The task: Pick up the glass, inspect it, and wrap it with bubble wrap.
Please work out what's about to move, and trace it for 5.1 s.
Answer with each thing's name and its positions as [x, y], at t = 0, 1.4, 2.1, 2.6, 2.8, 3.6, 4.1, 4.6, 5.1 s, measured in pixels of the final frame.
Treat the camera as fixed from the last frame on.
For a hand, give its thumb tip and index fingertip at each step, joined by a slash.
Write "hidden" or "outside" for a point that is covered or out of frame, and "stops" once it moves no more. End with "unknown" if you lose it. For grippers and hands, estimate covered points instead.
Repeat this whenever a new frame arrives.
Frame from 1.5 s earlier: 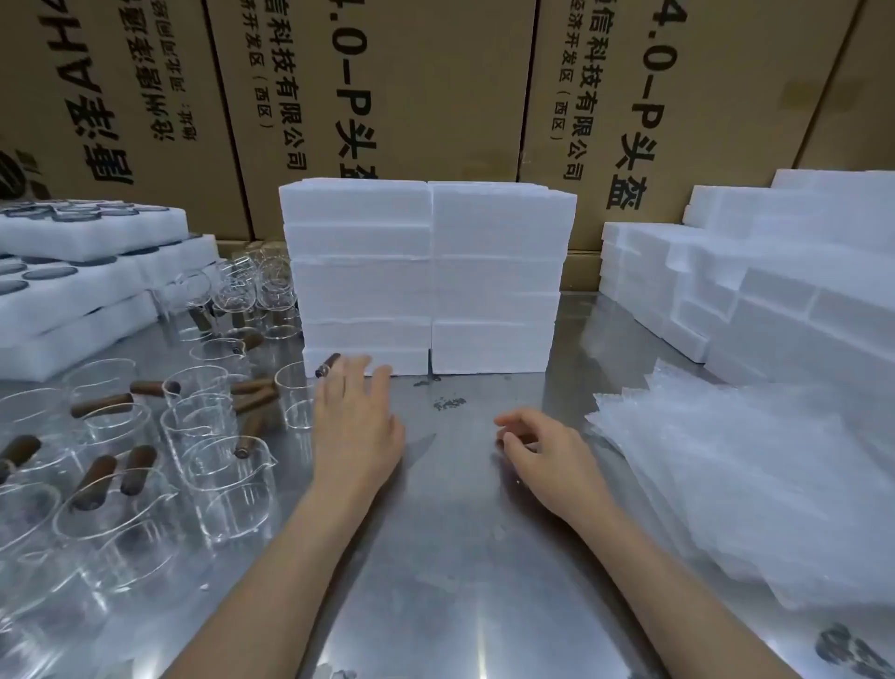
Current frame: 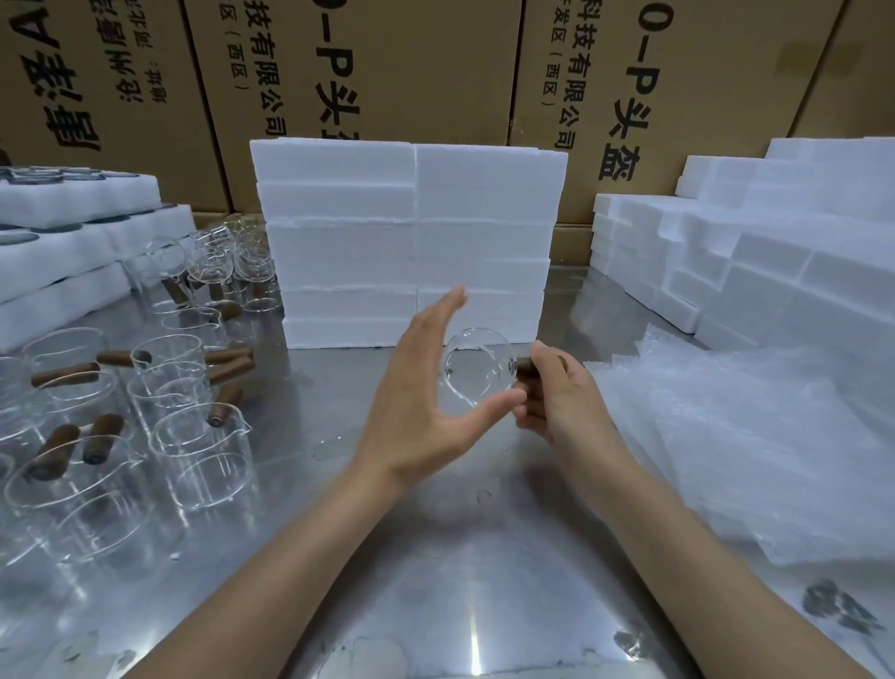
glass cup with wooden handle: [480, 367] [506, 380] [491, 380] [467, 389] [485, 388] [481, 396] [508, 383] [487, 384] [474, 382]
left hand: [524, 390]/[470, 292] [510, 411]/[501, 343] [535, 413]/[495, 342] [476, 342]/[475, 377] [500, 341]/[478, 338] [480, 346]/[488, 343] [493, 413]/[504, 342] [529, 420]/[505, 351] [498, 338]/[476, 330]
right hand: [530, 342]/[516, 368] [546, 359]/[537, 379] [535, 356]/[519, 375] [503, 352]/[512, 396] [517, 358]/[533, 414] [508, 383]/[523, 422] [509, 381]/[536, 425] [513, 397]/[530, 428] [520, 353]/[511, 408]

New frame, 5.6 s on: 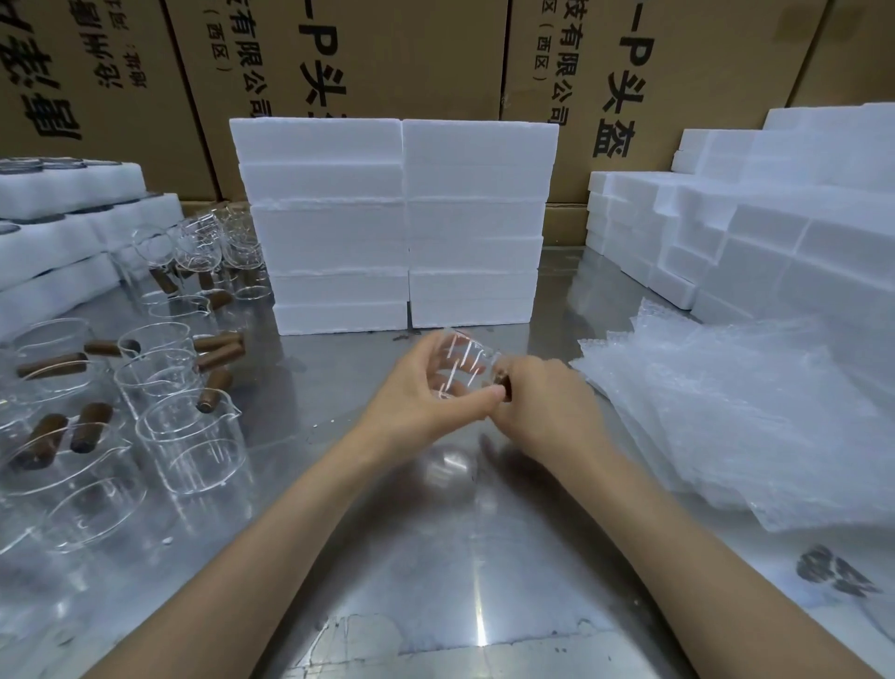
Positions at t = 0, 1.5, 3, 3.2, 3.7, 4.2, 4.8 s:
glass cup with wooden handle: [464, 367] [459, 339] [487, 326] [486, 327] [481, 331] [472, 326] [474, 318]
left hand: [505, 396]/[484, 344] [467, 376]/[445, 299] [484, 366]/[435, 260] [483, 367]/[450, 283] [479, 360]/[440, 263] [474, 356]/[442, 278] [459, 321]/[418, 282]
right hand: [489, 388]/[509, 401] [505, 311]/[498, 324] [496, 336]/[474, 339] [496, 341]/[467, 344] [479, 333]/[479, 343] [494, 322]/[455, 342] [498, 332]/[472, 337]

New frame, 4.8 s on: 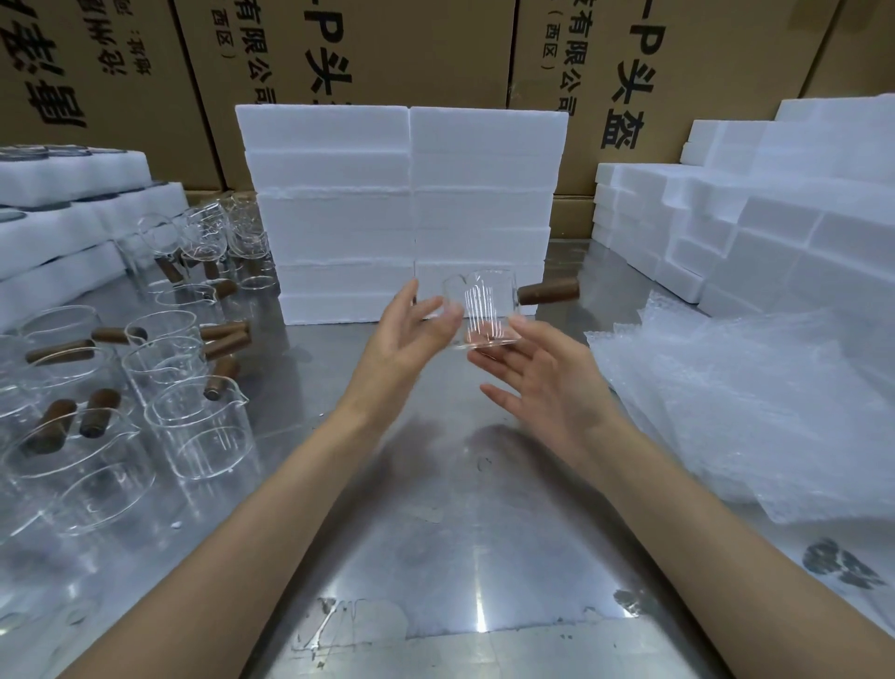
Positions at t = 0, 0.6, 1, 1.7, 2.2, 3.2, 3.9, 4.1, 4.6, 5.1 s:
glass cup with wooden handle: [481, 308] [470, 339] [482, 372] [488, 374] [487, 378] [487, 378] [487, 378] [487, 378] [515, 355] [514, 324]
bubble wrap sheet: [766, 406] [766, 406] [766, 406] [785, 399] [665, 259] [451, 360] [466, 365] [479, 330] [466, 340] [466, 375]
left hand: [466, 310]/[424, 272] [471, 347]/[454, 302] [489, 391]/[467, 338] [501, 374]/[463, 319] [471, 324]/[461, 298] [386, 278]/[325, 274] [467, 362]/[485, 339] [421, 308]/[431, 314] [423, 319]/[419, 311] [468, 375]/[464, 396]
right hand: [505, 322]/[479, 327] [527, 309]/[517, 315] [537, 349]/[529, 342] [643, 371]/[655, 361] [572, 265]/[569, 272] [522, 306]/[535, 363] [529, 299]/[540, 370] [576, 287]/[530, 327] [562, 299]/[566, 326] [572, 277]/[569, 307]

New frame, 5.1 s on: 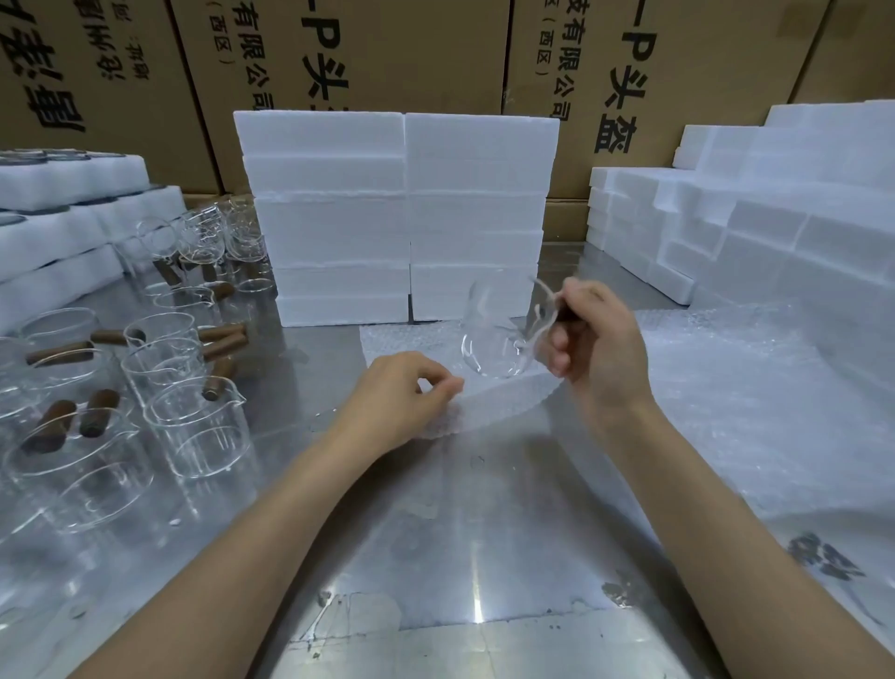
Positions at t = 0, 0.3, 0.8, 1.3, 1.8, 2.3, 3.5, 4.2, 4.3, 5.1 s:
glass cup with wooden handle: [503, 325] [468, 349] [463, 337] [458, 326] [474, 308] [466, 334] [390, 322] [463, 371] [466, 377] [447, 396]
bubble wrap sheet: [459, 375] [454, 365] [448, 305] [482, 343] [521, 345] [524, 355] [420, 287] [484, 336] [473, 329] [442, 360]
left hand: [461, 376]/[458, 396] [431, 323]/[442, 334] [502, 330]/[513, 305] [326, 261]/[316, 252] [444, 301]/[480, 307] [469, 361]/[457, 337] [420, 316]/[408, 313] [493, 413]/[478, 343] [494, 420]/[482, 359] [478, 377]/[487, 363]
right hand: [562, 279]/[558, 308] [515, 315]/[518, 333] [476, 348]/[466, 352] [498, 338]/[497, 331] [515, 319]/[491, 317] [513, 333]/[512, 347] [576, 266]/[593, 253] [532, 297]/[529, 306] [512, 304]/[512, 315] [460, 355]/[448, 364]

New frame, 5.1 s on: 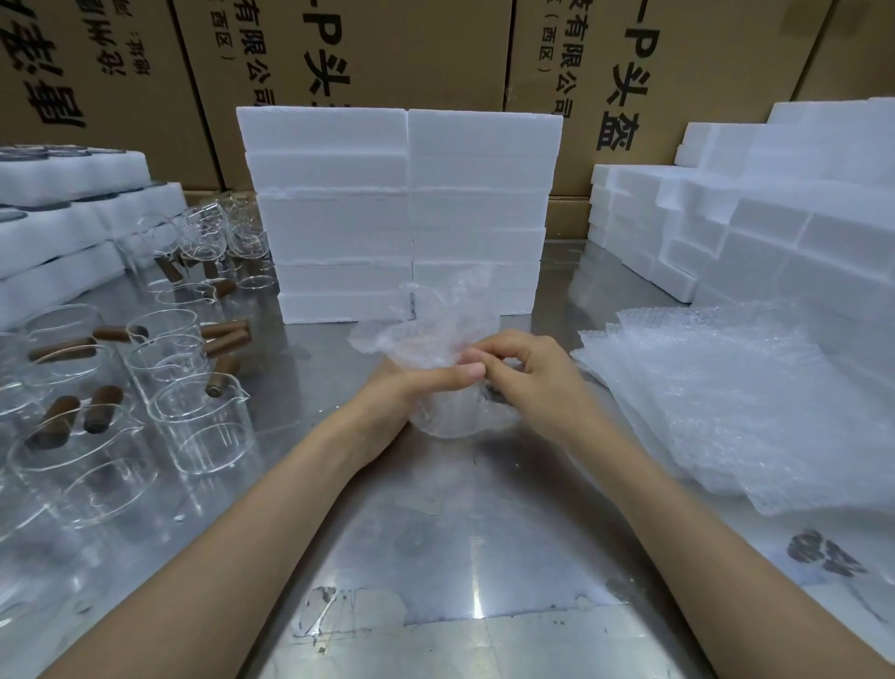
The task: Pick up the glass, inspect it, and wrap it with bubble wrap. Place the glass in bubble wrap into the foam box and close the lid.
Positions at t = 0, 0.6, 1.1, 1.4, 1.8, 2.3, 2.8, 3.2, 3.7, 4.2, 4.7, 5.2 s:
glass cup with wooden handle: [450, 392] [448, 393] [448, 394] [451, 394] [451, 396] [451, 396] [477, 415] stops
bubble wrap sheet: [445, 357] [448, 371] [450, 391] [460, 389] [457, 390] [462, 392] [491, 413] stops
white foam box base: [482, 172] [482, 172] [482, 172] [482, 172] [482, 172] [482, 172] [482, 172] [482, 172] [485, 168] [489, 165] [519, 141] [488, 301]
white foam box lid: [485, 132] [485, 132] [485, 132] [485, 132] [485, 132] [485, 132] [485, 132] [485, 132] [487, 127] [492, 129] [520, 102] [488, 263]
left hand: [482, 374]/[490, 359] [484, 372]/[493, 366] [462, 356]/[447, 367] [477, 381]/[451, 414] [471, 386]/[445, 406] [461, 364]/[450, 365] [502, 345]/[497, 340] [425, 159]/[401, 142] [427, 165]/[406, 143] [437, 178]/[429, 159] [444, 165]/[427, 130] [411, 331]/[397, 300]
right hand: [464, 351]/[452, 360] [461, 356]/[452, 367] [457, 365]/[460, 411] [460, 377]/[451, 351] [456, 407]/[459, 408] [473, 392]/[453, 343] [531, 323]/[520, 358] [575, 171]/[564, 183] [555, 158]/[542, 165] [567, 158]/[551, 159] [589, 141]/[591, 128] [558, 311]/[563, 284]

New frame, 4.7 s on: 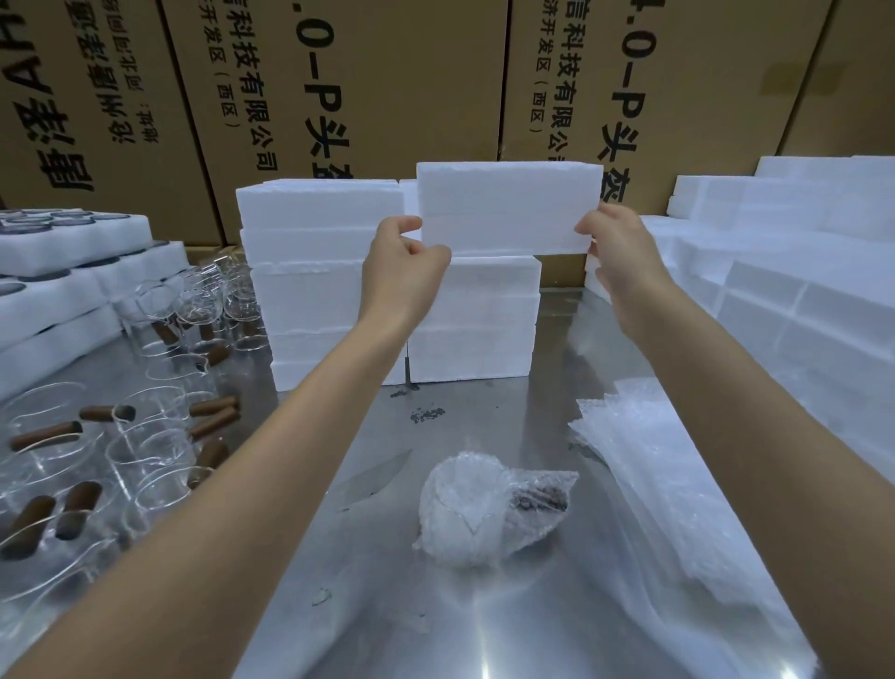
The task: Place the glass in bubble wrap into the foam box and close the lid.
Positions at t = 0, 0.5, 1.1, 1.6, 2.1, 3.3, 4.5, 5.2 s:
glass cup with wooden handle: [466, 510] [466, 510] [466, 510] [466, 510] [470, 504] [430, 393] hidden hidden
bubble wrap sheet: [487, 508] [487, 508] [487, 508] [487, 508] [491, 503] [447, 391] hidden hidden
white foam box base: [508, 232] [478, 405] [450, 453] [450, 453] [450, 453] [450, 453] [464, 469] [460, 467]
white foam box lid: [509, 186] [481, 343] [452, 384] [498, 345] [586, 303] [558, 313] [474, 382] [469, 388]
left hand: [434, 249]/[417, 213] [402, 416]/[388, 386] [375, 432]/[349, 395] [437, 447]/[407, 346] [513, 529]/[491, 431] [452, 375]/[451, 376] [393, 354]/[398, 349] [397, 376]/[417, 387]
right hand: [579, 222]/[580, 206] [554, 393]/[558, 363] [525, 359]/[524, 372] [567, 354]/[560, 358] [623, 371]/[596, 359] [606, 370]/[583, 365] [534, 368]/[533, 399] [529, 379]/[537, 357]

